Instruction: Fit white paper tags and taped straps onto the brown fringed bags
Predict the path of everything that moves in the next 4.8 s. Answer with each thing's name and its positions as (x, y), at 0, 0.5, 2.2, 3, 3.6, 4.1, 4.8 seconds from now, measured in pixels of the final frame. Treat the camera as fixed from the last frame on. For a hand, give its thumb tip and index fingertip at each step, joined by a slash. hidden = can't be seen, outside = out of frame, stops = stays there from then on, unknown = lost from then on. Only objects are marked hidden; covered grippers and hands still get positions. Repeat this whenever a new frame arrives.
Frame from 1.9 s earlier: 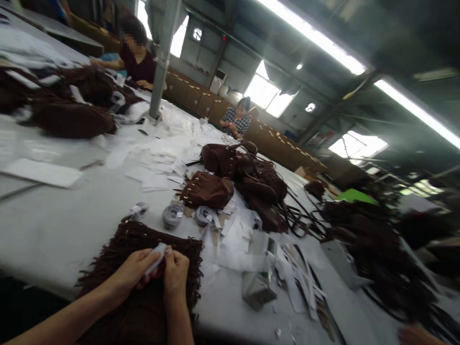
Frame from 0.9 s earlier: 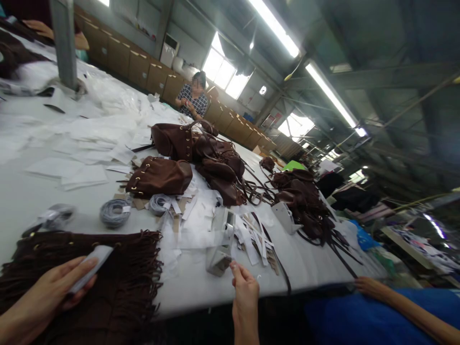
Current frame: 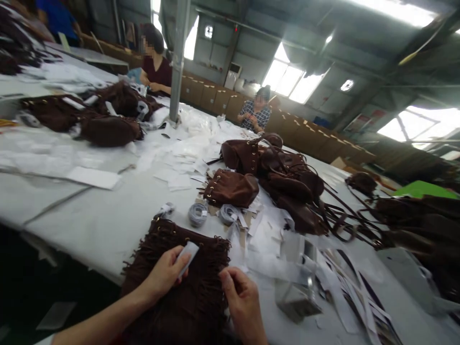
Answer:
brown fringed bag: (180, 283) (177, 273) (172, 287) (173, 285) (176, 286) (175, 278) (174, 278)
piece of clear tape: hidden hidden (315, 286) (315, 330) (255, 305) hidden hidden
left hand: (193, 251)/(188, 263) (191, 255)/(187, 264) (186, 268)/(186, 274) (187, 271)/(186, 271) (189, 266)/(188, 274) (188, 267)/(188, 270) (186, 254)/(184, 266)
right hand: (224, 272)/(220, 279) (192, 247)/(195, 267) (315, 291)/(308, 286) (316, 323)/(308, 325) (255, 316)/(252, 322) (189, 262)/(191, 273) (192, 260)/(197, 258)

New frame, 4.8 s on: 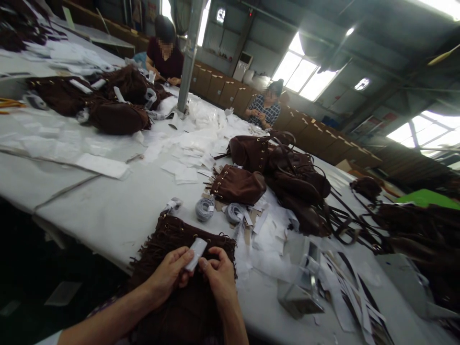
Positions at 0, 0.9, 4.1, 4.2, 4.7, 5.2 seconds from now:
brown fringed bag: (238, 185) (238, 185) (243, 188) (243, 188) (240, 183) (219, 128)
left hand: (196, 251)/(193, 262) (201, 263)/(196, 246) unknown
right hand: (201, 257)/(205, 255) (194, 267)/(212, 248) (246, 282)/(243, 273) (246, 282)/(243, 273) (236, 277)/(240, 261) (232, 259)/(232, 247)

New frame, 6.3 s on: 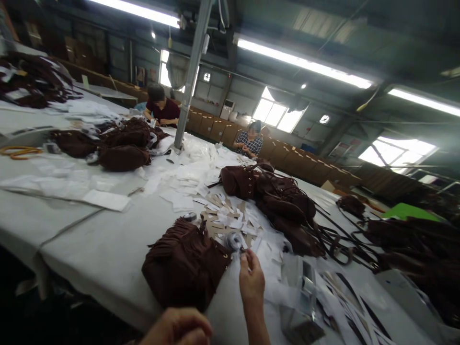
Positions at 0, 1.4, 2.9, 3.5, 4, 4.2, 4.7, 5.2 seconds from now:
brown fringed bag: (187, 266) (212, 287) (203, 303) (203, 299) (205, 298) (204, 299) (203, 297) (202, 293)
left hand: (203, 321)/(205, 326) (188, 279)/(193, 273) (208, 257)/(214, 268) (210, 256)/(215, 266) (213, 254)/(216, 262) (211, 252)/(217, 264) (212, 255)/(214, 259) (212, 246)/(214, 250)
right hand: (242, 251)/(244, 247) (246, 282)/(241, 272) (219, 254)/(214, 269) (213, 258)/(208, 266) (218, 255)/(212, 270) (220, 254)/(215, 270) (207, 259)/(206, 274) (206, 265)/(206, 281)

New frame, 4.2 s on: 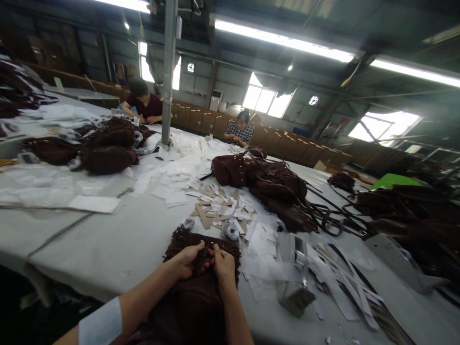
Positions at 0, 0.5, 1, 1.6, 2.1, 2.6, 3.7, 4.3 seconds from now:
brown fringed bag: (200, 285) (198, 283) (199, 280) (198, 281) (199, 283) (196, 287) (196, 289) (202, 272)
left hand: (205, 241)/(212, 251) (205, 244)/(207, 247) (206, 236)/(209, 239) (214, 245)/(210, 250) (211, 235)/(214, 238) (208, 245)/(206, 254) (208, 266)/(209, 271) unknown
right hand: (214, 241)/(210, 257) (200, 247)/(201, 261) (200, 253)/(201, 268) (206, 247)/(204, 260) (202, 253)/(204, 265) (201, 256)/(201, 257) (200, 254)/(201, 268) (200, 254)/(196, 266)

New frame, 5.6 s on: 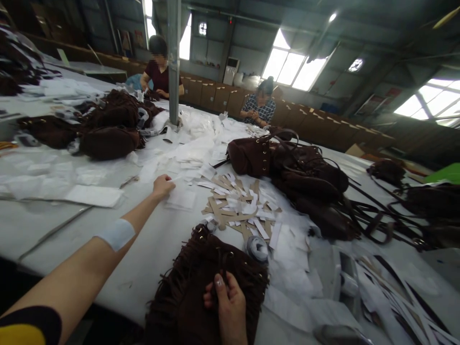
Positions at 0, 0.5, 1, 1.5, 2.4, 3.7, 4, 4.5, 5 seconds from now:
brown fringed bag: (205, 292) (212, 306) (204, 328) (204, 334) (204, 328) (199, 340) (201, 338) (201, 343) outside
white paper tag: (170, 189) (215, 289) (213, 292) (218, 297) (217, 298) (212, 303) (210, 302) (201, 308) (198, 320)
left hand: (189, 181)/(188, 181) (217, 294)/(217, 277) (214, 292)/(216, 297) (216, 300)/(222, 298) (218, 307)/(221, 301) (219, 310)/(217, 313) (216, 306)/(213, 312) (211, 304)/(206, 299) (197, 313)/(203, 311)
right hand: (218, 274)/(217, 272) (233, 276)/(232, 268) (220, 296)/(215, 289) (224, 302)/(221, 290) (219, 299)/(214, 301) (214, 331)/(212, 306) (208, 338)/(206, 311) (212, 297)/(209, 318) (209, 306)/(209, 334)

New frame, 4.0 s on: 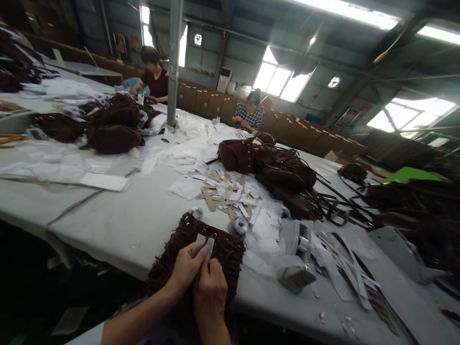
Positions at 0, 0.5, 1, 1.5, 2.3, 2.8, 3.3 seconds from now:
brown fringed bag: (198, 266) (198, 267) (198, 269) (199, 268) (193, 275) (196, 273) (198, 268)
white paper tag: (204, 246) (198, 248) (196, 255) (196, 254) (198, 258) (201, 256) (206, 259)
left hand: (208, 245)/(207, 253) (205, 244)/(201, 246) (196, 246)/(199, 254) (200, 251)/(194, 254) (199, 257)/(199, 256) (204, 259)/(205, 248) (209, 264)/(211, 253)
right hand: (203, 267)/(201, 254) (206, 240)/(204, 256) (203, 245)/(203, 265) (201, 242)/(199, 253) (207, 241)/(203, 252) (207, 242)/(208, 256) (213, 240)/(211, 255)

